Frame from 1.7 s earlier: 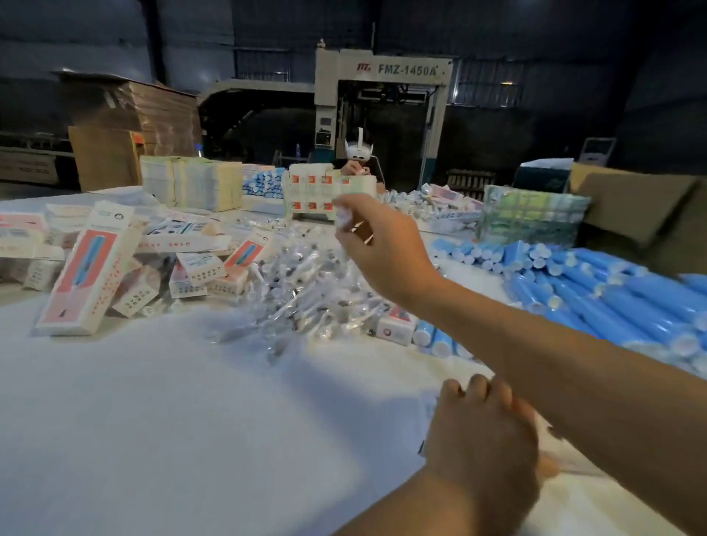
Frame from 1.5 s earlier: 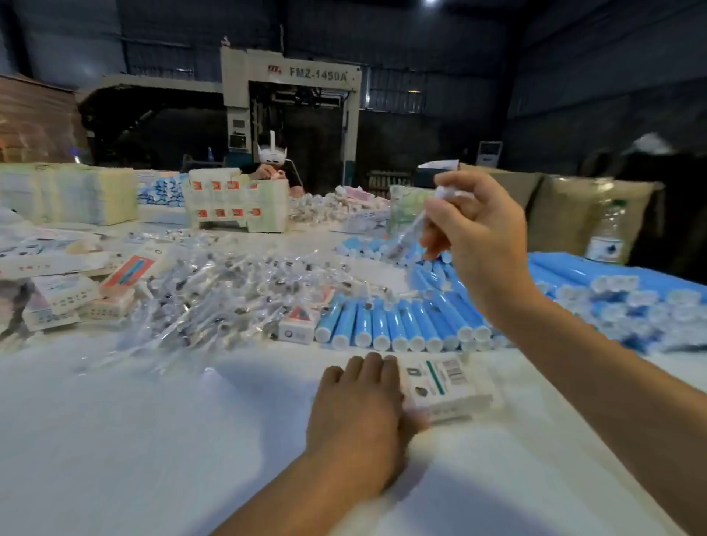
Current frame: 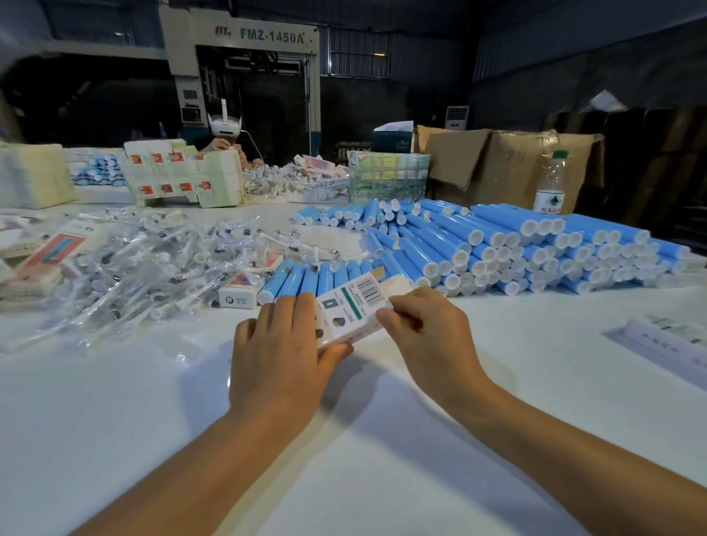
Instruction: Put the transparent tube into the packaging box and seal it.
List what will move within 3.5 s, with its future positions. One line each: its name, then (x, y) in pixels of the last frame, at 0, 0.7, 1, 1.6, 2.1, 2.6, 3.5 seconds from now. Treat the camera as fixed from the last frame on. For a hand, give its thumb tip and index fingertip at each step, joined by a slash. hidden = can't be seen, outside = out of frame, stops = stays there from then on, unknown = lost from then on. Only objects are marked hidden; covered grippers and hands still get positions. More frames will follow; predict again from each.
white printed packaging box: (326, 322) (330, 330) (332, 333) (335, 336) (335, 331) (331, 337) (328, 333)
left hand: (344, 345)/(307, 314) (358, 342)/(325, 291) (358, 341)/(323, 287) (362, 343)/(327, 288) (348, 368)/(314, 320) (339, 375)/(310, 318) (342, 369)/(302, 321)
right hand: (379, 304)/(380, 331) (387, 300)/(380, 293) (385, 305)/(378, 295) (381, 313)/(384, 306) (393, 297)/(370, 297) (393, 315)/(377, 308) (388, 308)/(395, 317)

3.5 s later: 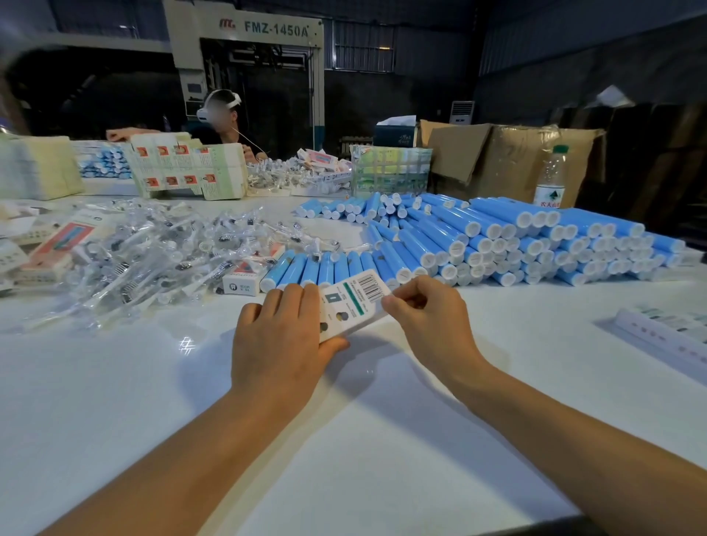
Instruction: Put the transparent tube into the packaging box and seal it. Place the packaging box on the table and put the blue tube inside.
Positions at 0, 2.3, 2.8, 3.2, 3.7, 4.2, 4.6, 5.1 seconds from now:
white printed packaging box: (326, 313) (681, 323) stops
white printed packaging box: hidden hidden outside outside outside (184, 303) (328, 309) (333, 319)
left hand: (339, 351)/(303, 306) (351, 352)/(351, 354) (337, 344)/(336, 345) unknown
right hand: (384, 294)/(390, 302) (384, 293)/(393, 309) (360, 334)/(372, 349) unknown

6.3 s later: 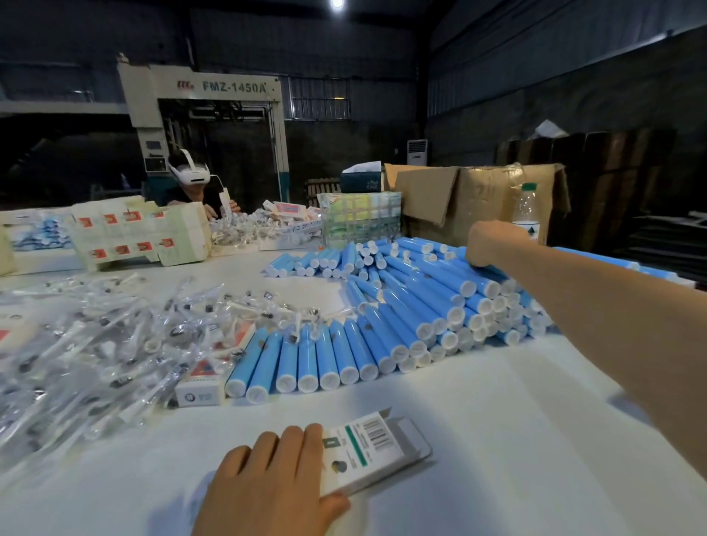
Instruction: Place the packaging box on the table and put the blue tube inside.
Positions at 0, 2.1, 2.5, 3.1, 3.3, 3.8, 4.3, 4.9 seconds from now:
white printed packaging box: (326, 464) hidden hidden hidden (294, 425) (328, 441) (298, 432) (314, 445)
transparent wrapped tube: hidden hidden hidden hidden (423, 325) (408, 380) hidden hidden

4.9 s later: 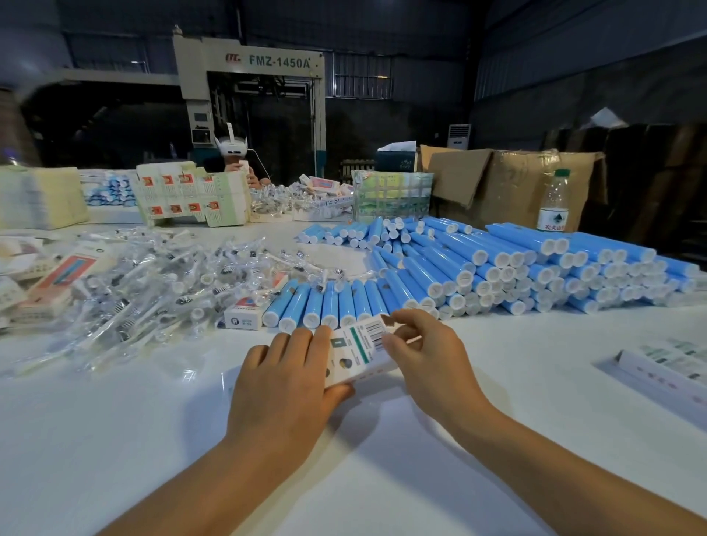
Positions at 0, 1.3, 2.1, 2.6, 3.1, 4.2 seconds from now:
right hand: (387, 326)/(381, 312) (388, 316)/(364, 329) (394, 340)/(378, 310) (383, 326)/(383, 340) (385, 333)/(386, 350) (379, 345)/(382, 349)

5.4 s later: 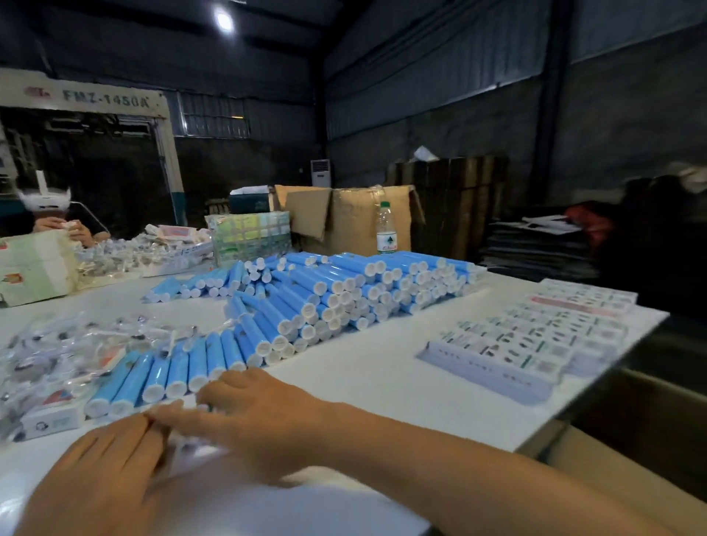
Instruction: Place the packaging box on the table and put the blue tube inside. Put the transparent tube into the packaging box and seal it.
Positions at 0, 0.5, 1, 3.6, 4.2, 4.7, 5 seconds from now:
white printed packaging box: (182, 448) (480, 378) (530, 358) (469, 345) stops
white printed packaging box: hidden hidden hidden (182, 404) (195, 419) (203, 413) (197, 407)
right hand: (199, 460)/(157, 396) (484, 390)/(478, 366) (491, 352)/(488, 332) (247, 372)/(246, 382) (322, 261)/(316, 269) (346, 258)/(350, 259) (322, 246)/(331, 247)

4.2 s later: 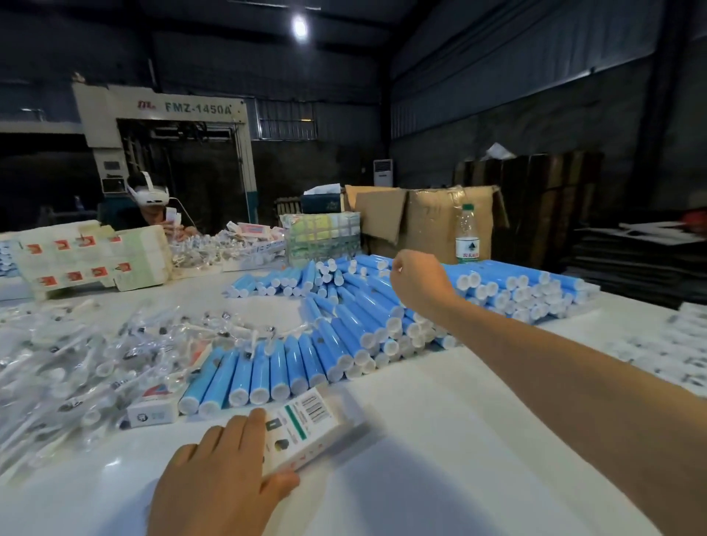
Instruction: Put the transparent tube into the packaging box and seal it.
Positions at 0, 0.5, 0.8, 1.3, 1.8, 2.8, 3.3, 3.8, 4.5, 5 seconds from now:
white printed packaging box: (276, 439) (284, 432) (281, 428) (279, 429) (281, 430) (279, 443) (283, 444) (286, 446) (269, 424) (283, 433)
blue tube with white cap: hidden hidden (399, 231) (376, 340) (359, 352) hidden hidden hidden hidden hidden
transparent wrapped tube: hidden hidden hidden hidden hidden hidden hidden (186, 301) (362, 358) (349, 374)
left hand: (308, 459)/(272, 394) (304, 492)/(269, 476) (321, 441)/(282, 364) (307, 439)/(264, 381) (314, 447)/(270, 374) (301, 455)/(262, 399) unknown
right hand: (407, 271)/(399, 280) (429, 267)/(432, 269) (407, 253)/(416, 256) (361, 352)/(413, 285) (357, 355)/(371, 316) (299, 331)/(290, 343) (153, 381)/(132, 380) (189, 274)/(184, 262) (384, 334)/(379, 329) (339, 375)/(344, 365)

